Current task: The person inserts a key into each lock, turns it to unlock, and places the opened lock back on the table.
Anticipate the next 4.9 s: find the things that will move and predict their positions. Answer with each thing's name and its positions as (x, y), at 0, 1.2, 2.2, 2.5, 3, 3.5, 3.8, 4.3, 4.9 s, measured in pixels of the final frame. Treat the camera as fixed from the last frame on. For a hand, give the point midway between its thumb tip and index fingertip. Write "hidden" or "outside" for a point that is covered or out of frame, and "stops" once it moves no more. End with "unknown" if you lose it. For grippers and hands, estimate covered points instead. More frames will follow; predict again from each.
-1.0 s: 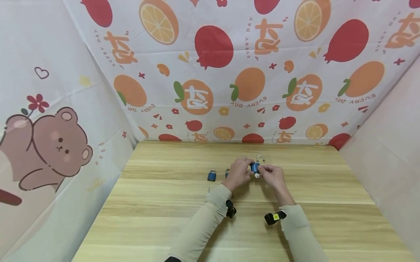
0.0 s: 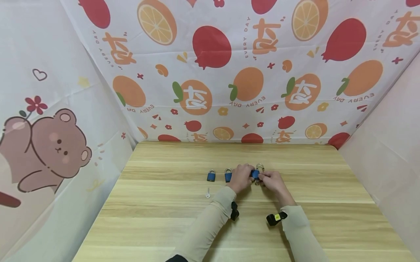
left hand: (244, 175) (244, 177) (243, 175) (243, 173) (237, 166) (223, 159) (214, 159) (208, 167) (213, 184)
right hand: (248, 176) (248, 179) (250, 179) (252, 175) (252, 168) (250, 162) (248, 159) (244, 159) (239, 163)

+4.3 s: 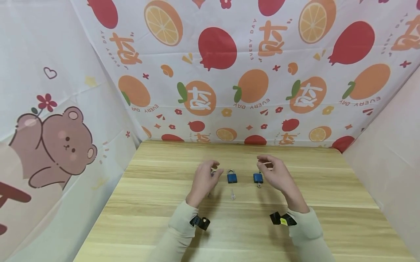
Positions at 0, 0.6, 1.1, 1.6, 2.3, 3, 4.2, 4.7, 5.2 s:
silver key: (233, 195) (233, 195) (233, 195) (233, 195) (233, 193) (233, 191) (229, 184) (228, 173) (228, 167)
left hand: (211, 168) (215, 185) (221, 197) (221, 199) (218, 197) (218, 198) (218, 189) (217, 178) (217, 171)
right hand: (247, 161) (242, 165) (240, 166) (240, 167) (240, 170) (241, 169) stops

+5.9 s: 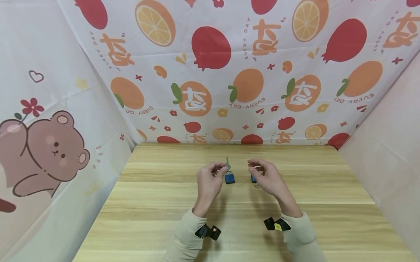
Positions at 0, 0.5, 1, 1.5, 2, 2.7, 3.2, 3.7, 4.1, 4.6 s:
silver key: (228, 164) (231, 162) (230, 163) (231, 162) (233, 162) (233, 162) (234, 161) (237, 159) (239, 158) (242, 159)
right hand: (238, 166) (236, 164) (231, 164) (225, 164) (223, 164) (223, 166) (223, 165) (227, 161) (229, 161) (232, 160)

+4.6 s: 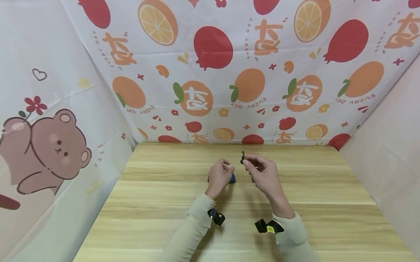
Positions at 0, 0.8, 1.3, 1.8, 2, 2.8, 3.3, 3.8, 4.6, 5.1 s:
blue padlock: (232, 178) (232, 178) (232, 178) (232, 178) (232, 178) (235, 176) (234, 175) (234, 176) (232, 175) (234, 167)
silver key: (243, 158) (247, 158) (249, 159) (250, 160) (250, 159) (251, 158) (251, 158) (250, 159) (251, 159) (254, 158)
left hand: (222, 166) (220, 172) (221, 177) (221, 178) (220, 177) (222, 179) (220, 178) (221, 177) (223, 177) (223, 165)
right hand: (233, 160) (238, 160) (239, 160) (241, 161) (241, 161) (242, 161) stops

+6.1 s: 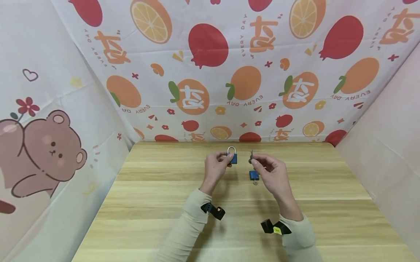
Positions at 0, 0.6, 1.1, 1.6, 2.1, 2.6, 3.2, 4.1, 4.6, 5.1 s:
silver key: (251, 157) (249, 159) (243, 164) (239, 166) (238, 167) (238, 167) (235, 166) (237, 162) stops
right hand: (242, 159) (240, 162) (234, 167) (229, 169) (228, 168) (228, 168) (225, 168) (227, 163) stops

